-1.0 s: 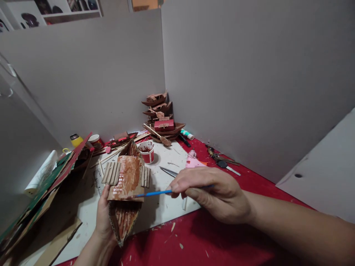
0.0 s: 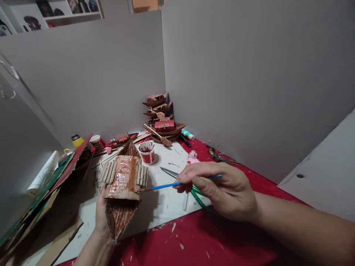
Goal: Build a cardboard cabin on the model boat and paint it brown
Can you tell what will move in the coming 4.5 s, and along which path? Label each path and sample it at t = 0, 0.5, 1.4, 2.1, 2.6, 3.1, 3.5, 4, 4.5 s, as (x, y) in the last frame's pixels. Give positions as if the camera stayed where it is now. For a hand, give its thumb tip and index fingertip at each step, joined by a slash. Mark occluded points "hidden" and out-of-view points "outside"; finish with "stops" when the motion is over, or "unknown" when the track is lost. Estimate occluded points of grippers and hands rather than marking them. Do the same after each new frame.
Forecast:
cardboard model boat with cabin: (124, 188) (125, 189) (128, 192) (126, 190) (124, 188) (110, 180) (109, 179) (112, 179) (112, 177)
blue paintbrush: (176, 184) (179, 184) (167, 179) (175, 184) (173, 181) (180, 142) (150, 141) (150, 141) (167, 136)
right hand: (191, 179)/(182, 180) (194, 180)/(184, 181) (183, 183)/(171, 180) (192, 182)/(180, 183) (193, 181)/(179, 182) (188, 138)/(181, 142) (148, 142)/(149, 147) (149, 144)/(149, 147) (168, 131)/(171, 134)

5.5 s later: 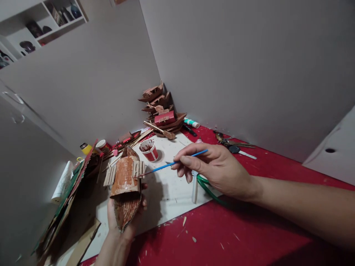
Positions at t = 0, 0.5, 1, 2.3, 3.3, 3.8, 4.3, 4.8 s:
cardboard model boat with cabin: (125, 185) (125, 186) (131, 188) (126, 188) (129, 191) (131, 192) stops
blue paintbrush: (171, 164) (172, 171) (170, 181) (175, 160) (181, 156) (176, 151) (173, 163) (176, 159)
left hand: (123, 186)/(132, 176) (123, 186)/(129, 178) (123, 187)/(134, 178) (123, 185)/(127, 169) unknown
right hand: (178, 160)/(176, 163) (179, 170)/(174, 172) (175, 179)/(168, 182) (185, 153)/(181, 159) (189, 146)/(184, 151) (186, 155)/(178, 156) (184, 164)/(174, 162) (185, 167)/(173, 165)

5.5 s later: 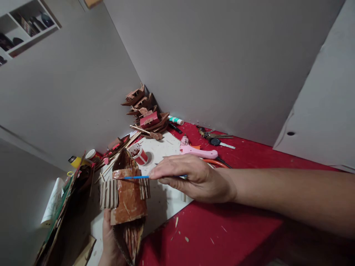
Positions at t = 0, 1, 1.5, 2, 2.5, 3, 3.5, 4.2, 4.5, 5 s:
cardboard model boat with cabin: (128, 204) (120, 203) (126, 197) (136, 187) (133, 182) (121, 182) (117, 182) (119, 181) (118, 181) (109, 181)
blue paintbrush: (149, 177) (161, 142) (144, 155) (145, 149) (145, 143) (162, 128) (169, 147) (164, 156) (164, 153) (165, 134)
right hand: (162, 179)/(150, 177) (165, 147)/(157, 148) (175, 218)/(138, 161) (162, 174)/(150, 144) (155, 176)/(149, 147) (160, 140)/(156, 130) (185, 134)/(170, 147) (175, 145)/(165, 157) (173, 143)/(165, 155) (171, 128)/(165, 136)

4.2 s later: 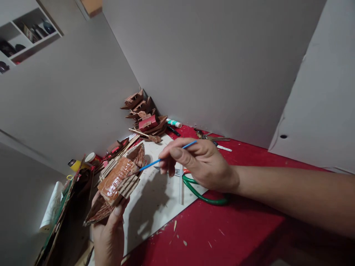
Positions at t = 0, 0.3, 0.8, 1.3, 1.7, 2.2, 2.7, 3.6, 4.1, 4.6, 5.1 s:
cardboard model boat with cabin: (118, 185) (117, 185) (108, 184) (104, 180) (102, 181) (97, 187) (109, 187) stops
blue paintbrush: (161, 160) (161, 157) (162, 139) (134, 146) (133, 148) (148, 134) (147, 159) (150, 158) (153, 150) (156, 147) (151, 148)
left hand: (120, 200)/(105, 185) (120, 199)/(103, 184) (110, 198)/(97, 185) (94, 197)/(92, 188) (95, 198)/(92, 188) (97, 199)/(83, 190) (111, 204)/(95, 192) stops
right hand: (170, 150)/(162, 161) (169, 147)/(162, 159) (167, 133)/(162, 140) (132, 145)/(133, 148) (132, 142)/(131, 147) (149, 128)/(152, 131) (154, 148)/(155, 152) (158, 146)/(159, 151) (161, 140)/(162, 143) (163, 139)/(162, 144) (162, 140)/(159, 144)

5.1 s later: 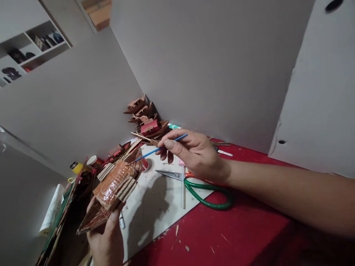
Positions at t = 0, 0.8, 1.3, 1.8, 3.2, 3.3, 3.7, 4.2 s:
cardboard model boat with cabin: (114, 189) (115, 190) (118, 189) (117, 190) (98, 187) stops
blue paintbrush: (156, 150) (158, 160) (157, 163) (158, 163) (144, 144) (140, 149) (135, 150) (138, 148)
left hand: (115, 205)/(99, 192) (115, 207)/(100, 195) (121, 205)/(103, 192) (119, 205)/(102, 193) (91, 201)/(83, 191) (89, 201)/(87, 191) (82, 202)/(87, 194) (87, 203)/(87, 191)
right hand: (167, 142)/(163, 147) (164, 149)/(163, 157) (163, 152)/(161, 159) (164, 151)/(162, 159) (146, 137)/(147, 142) (139, 143)/(140, 147) (135, 152)/(136, 157) (139, 144)/(140, 148)

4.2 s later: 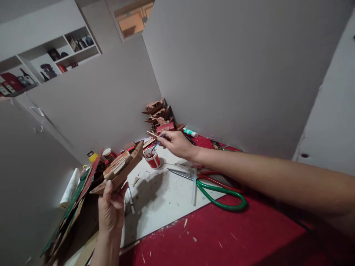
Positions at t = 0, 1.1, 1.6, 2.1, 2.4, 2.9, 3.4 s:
cardboard model boat with cabin: (120, 168) (132, 172) (133, 173) (131, 173) (131, 173) (132, 174) (134, 175)
blue paintbrush: (157, 142) (180, 149) (181, 154) (179, 158) (181, 157) (182, 160) (176, 159)
left hand: (110, 180)/(109, 172) (130, 183)/(121, 172) (132, 185)/(120, 173) (130, 185)/(117, 174) (131, 186)/(118, 176) (132, 187)/(121, 177) (133, 186)/(122, 177)
right hand: (158, 138)/(159, 142) (187, 141)/(188, 145) (187, 148)/(185, 152) (188, 155)/(182, 157) (189, 156)/(183, 157) (190, 157)/(184, 159) (185, 156)/(179, 156)

